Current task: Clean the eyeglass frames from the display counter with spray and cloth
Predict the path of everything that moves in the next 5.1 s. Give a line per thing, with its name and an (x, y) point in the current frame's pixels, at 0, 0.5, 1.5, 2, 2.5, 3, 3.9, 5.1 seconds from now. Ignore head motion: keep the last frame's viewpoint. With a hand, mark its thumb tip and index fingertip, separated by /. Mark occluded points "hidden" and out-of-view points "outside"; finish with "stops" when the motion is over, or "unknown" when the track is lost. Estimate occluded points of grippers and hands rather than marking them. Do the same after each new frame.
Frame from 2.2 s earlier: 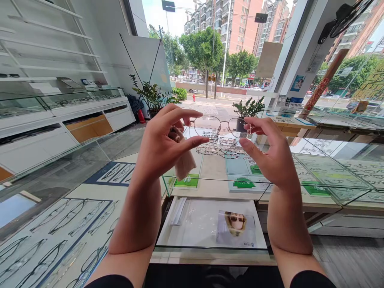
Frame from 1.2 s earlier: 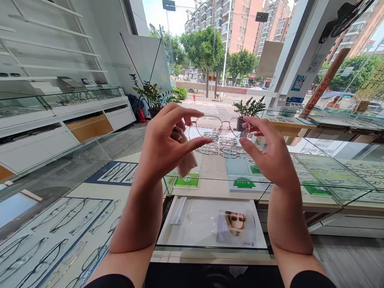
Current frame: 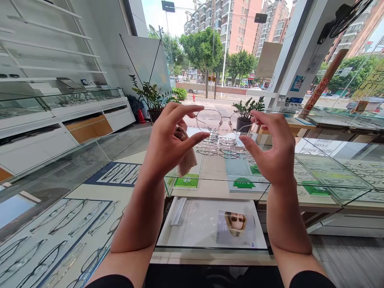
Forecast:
beige cleaning cloth: (187, 158) (190, 155) (191, 152) (192, 151) (192, 152) (193, 154) (194, 157) (192, 161)
left hand: (211, 136)/(203, 109) (216, 134)/(203, 106) (212, 131)/(198, 99) (214, 137)/(201, 103) (214, 139)/(202, 103) (215, 141)/(204, 103) (220, 137)/(205, 108) (217, 136)/(206, 112)
right hand: (242, 136)/(247, 112) (243, 136)/(247, 112) (250, 132)/(256, 109) (263, 124)/(259, 117) (263, 125)/(258, 120) (266, 126)/(261, 117) (263, 125)/(258, 120) (252, 126)/(249, 123)

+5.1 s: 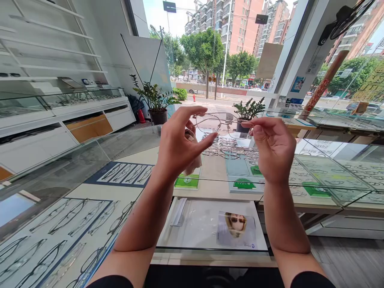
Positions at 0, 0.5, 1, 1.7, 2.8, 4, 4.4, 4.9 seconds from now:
thin metal-rimmed eyeglasses: (224, 125) (221, 125) (222, 128) (226, 145) (264, 130) (248, 141) hidden hidden
left hand: (218, 136)/(208, 112) (213, 133)/(209, 114) (223, 138)/(207, 114) (225, 151)/(221, 129) (213, 164)/(209, 165) (209, 161)/(204, 165) (209, 160)/(205, 165) (211, 158)/(211, 158)
right hand: (254, 127)/(251, 124) (249, 127)/(244, 125) (247, 124)/(242, 126) (233, 139)/(231, 140) (270, 118)/(268, 121) (256, 138)/(254, 139) (250, 132)/(254, 132) (236, 152)/(239, 155)

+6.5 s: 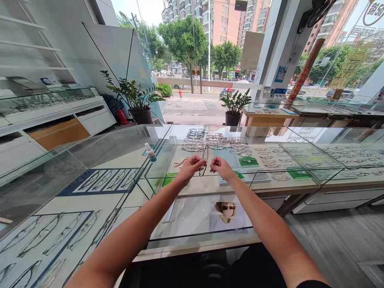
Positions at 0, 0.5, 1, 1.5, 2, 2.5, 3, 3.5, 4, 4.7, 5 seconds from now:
right hand: (207, 165)/(213, 164) (208, 162)/(213, 161) (207, 163)/(214, 162) (207, 164)/(215, 163) (208, 166)/(217, 164) (212, 163)/(221, 162) (215, 161)/(224, 160) (221, 155)/(227, 157) (212, 163)/(212, 166) (218, 159)/(217, 161) (214, 161)/(215, 162)

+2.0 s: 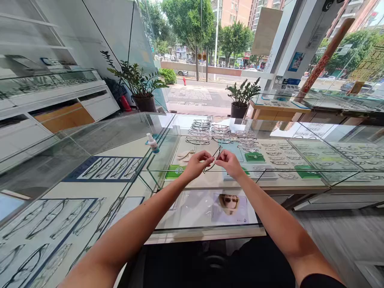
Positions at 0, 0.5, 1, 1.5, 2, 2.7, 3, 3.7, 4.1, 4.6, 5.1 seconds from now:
black-framed eyeglasses: (214, 158) (212, 155) (215, 151) (216, 151) (216, 149) (218, 152) (218, 152) (220, 152) (216, 150) (199, 147) (215, 150)
left hand: (217, 159)/(211, 161) (214, 156)/(209, 158) (213, 154)/(207, 157) (212, 154)/(207, 157) (212, 152)/(206, 155) (214, 154)/(208, 157) (214, 154)/(208, 157) (216, 157)/(210, 159) (213, 152)/(206, 155) (201, 144)/(196, 148) (210, 153)/(205, 155)
right hand: (214, 162)/(224, 160) (218, 159)/(227, 158) (221, 156)/(230, 156) (228, 151)/(234, 152) (218, 159)/(219, 161) (224, 155)/(224, 156) (221, 156)/(222, 158) (218, 159)/(218, 159) (221, 161)/(217, 158) (220, 165)/(217, 160) (220, 157)/(217, 154)

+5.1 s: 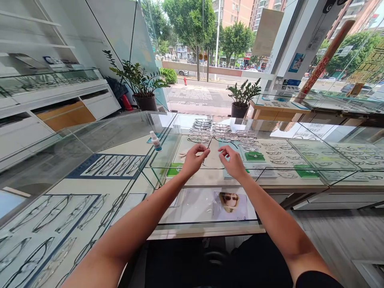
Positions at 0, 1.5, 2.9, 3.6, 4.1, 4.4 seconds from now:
black-framed eyeglasses: (216, 148) (220, 157) (221, 153) stops
small spray bottle: (156, 142) (156, 142) (156, 142) (154, 138) (189, 148) (197, 155)
left hand: (211, 150)/(206, 153) (219, 156)/(212, 157) (217, 154)/(213, 159) (164, 141)/(150, 133) (196, 138)/(193, 144) (194, 135)/(199, 158)
right hand: (221, 155)/(218, 152) (218, 157)/(219, 152) (211, 162)/(209, 159) (218, 155)/(214, 157) stops

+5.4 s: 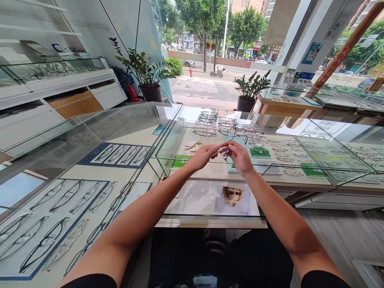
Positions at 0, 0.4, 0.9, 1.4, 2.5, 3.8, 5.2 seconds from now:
beige cleaning cloth: (193, 146) (193, 146) (193, 146) (193, 146) (204, 150) (222, 160) (227, 163)
small spray bottle: (212, 152) (200, 143) (172, 130) stops
left hand: (220, 146)/(214, 157) (205, 131)/(205, 142) (179, 133)/(175, 131) (176, 133)/(167, 124) (202, 133)/(198, 139) (226, 150)/(217, 147) (232, 156)/(226, 160)

